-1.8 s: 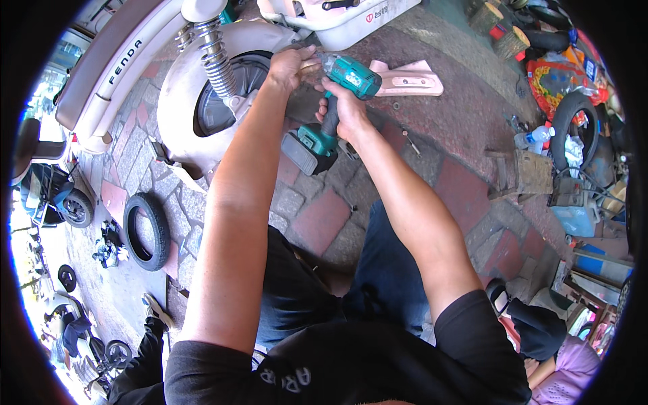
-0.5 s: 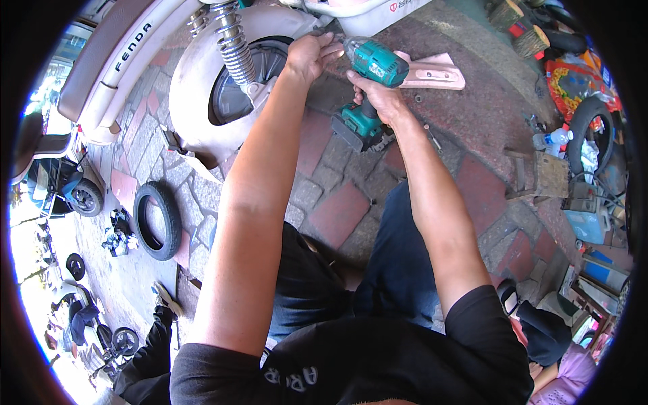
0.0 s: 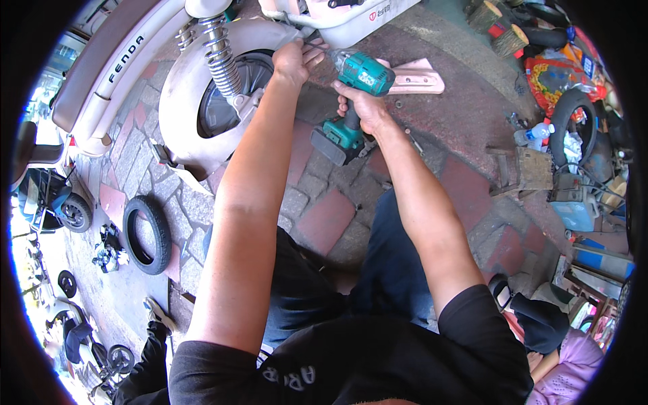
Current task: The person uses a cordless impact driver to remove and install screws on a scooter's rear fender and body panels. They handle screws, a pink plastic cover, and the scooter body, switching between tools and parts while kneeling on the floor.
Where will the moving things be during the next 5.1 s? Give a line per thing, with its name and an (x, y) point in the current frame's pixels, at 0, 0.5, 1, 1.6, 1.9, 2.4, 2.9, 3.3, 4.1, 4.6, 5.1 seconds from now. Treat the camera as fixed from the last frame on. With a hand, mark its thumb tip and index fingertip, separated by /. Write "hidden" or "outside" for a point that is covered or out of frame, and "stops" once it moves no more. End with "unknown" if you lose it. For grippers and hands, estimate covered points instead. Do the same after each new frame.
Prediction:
teal cordless impact driver: (354, 99) (365, 102) (432, 159) (456, 159) (458, 164) (457, 170) stops
pale curved scooter fender: (180, 109) (180, 109) (180, 109) (180, 109) (180, 109) (177, 113) (165, 116) (168, 122) (153, 208) (310, 118) (557, 123)
left hand: (298, 39)/(311, 39) (309, 43)/(315, 44) (366, 129)/(368, 129) (400, 149)/(389, 142) (233, 167)/(216, 166) (192, 145)/(161, 125) (175, 147)/(149, 125) (185, 152)/(150, 137) (172, 266)/(122, 241) (309, 176)/(271, 67) (463, 93)/(448, 56)
right hand: (333, 85)/(338, 89) (343, 93)/(343, 98) (411, 167)/(415, 166) (437, 166)/(443, 169) (442, 169)/(446, 168) (442, 139)/(447, 137) (386, 132)/(393, 127) (380, 136)/(386, 130) (279, 144)/(277, 116) (368, 138)/(321, 51) (554, 107)/(562, 90)

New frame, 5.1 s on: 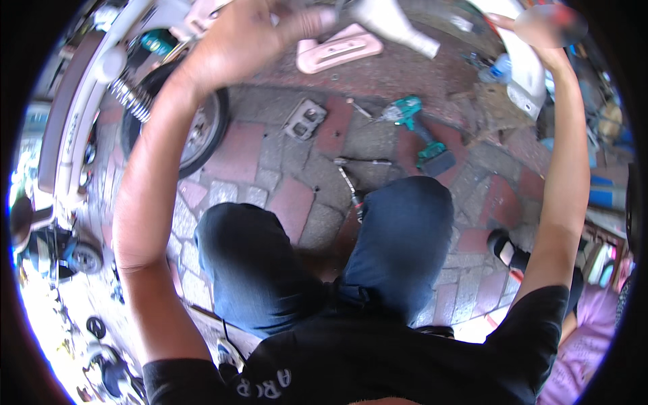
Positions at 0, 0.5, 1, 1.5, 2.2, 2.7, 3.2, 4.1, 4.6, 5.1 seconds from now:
pale curved scooter fender: (506, 40) (457, 23) (434, 41) (439, 39) (439, 39) (439, 39) (439, 39) (439, 39) (439, 39) hidden
left hand: (323, 40)/(306, 12) (263, 253)/(251, 227) (277, 236)/(269, 212) (268, 226)/(265, 199) (247, 234)/(242, 212) (264, 245)/(257, 229) (240, 294)/(259, 284) (187, 397)/(198, 401) (111, 359)/(117, 363) (66, 310)/(72, 315)
right hand: (492, 20)/(500, 3) (447, 22)/(487, 43) (395, 16)/(405, 15) (487, 351)/(484, 330) (510, 309)/(520, 303) (261, 44)/(260, 45) (174, 296)/(174, 269) (73, 194)/(84, 170) (71, 124)/(86, 91) (85, 145)/(98, 113)

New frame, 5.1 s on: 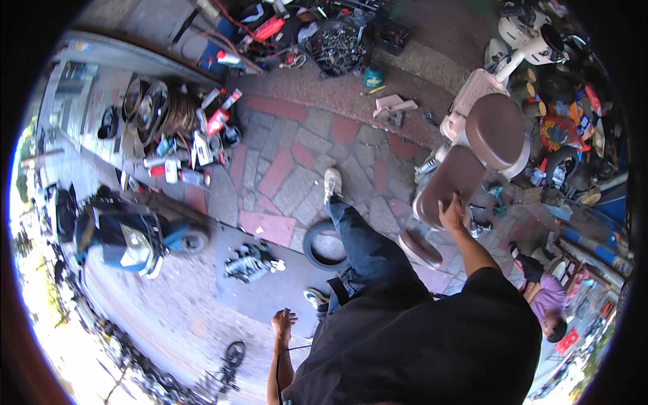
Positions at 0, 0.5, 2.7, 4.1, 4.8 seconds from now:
left hand: (286, 308)/(290, 310) (214, 157)/(217, 164) outside outside outside
right hand: (440, 202)/(455, 192) (407, 172)/(408, 177) (359, 2)/(359, 4) (379, 16)/(385, 19) outside

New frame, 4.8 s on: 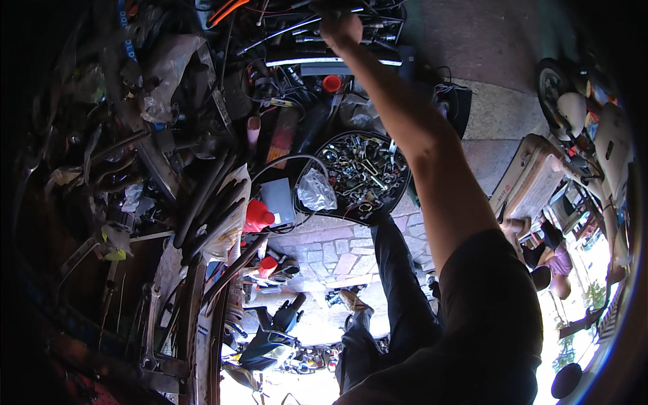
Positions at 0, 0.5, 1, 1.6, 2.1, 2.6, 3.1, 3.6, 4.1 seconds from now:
dark metal socket: hidden hidden hidden (343, 139) (397, 297) (411, 342) (437, 354) (469, 328) (489, 317)
left hand: (104, 369)/(94, 369) (103, 371)/(93, 370) (106, 372)/(97, 371) (108, 378)/(97, 374) (71, 354)/(63, 350) (329, 335)/(327, 329) (443, 352)/(439, 351) (472, 328)/(467, 328) (493, 315)/(488, 317)
right hand: (326, 13)/(332, 15) (293, 7)/(295, 7) outside (367, 133)/(349, 125) (402, 302)/(399, 293) (417, 343)/(405, 344) (437, 355)/(432, 353) (468, 340)/(465, 336) (501, 315)/(500, 311)

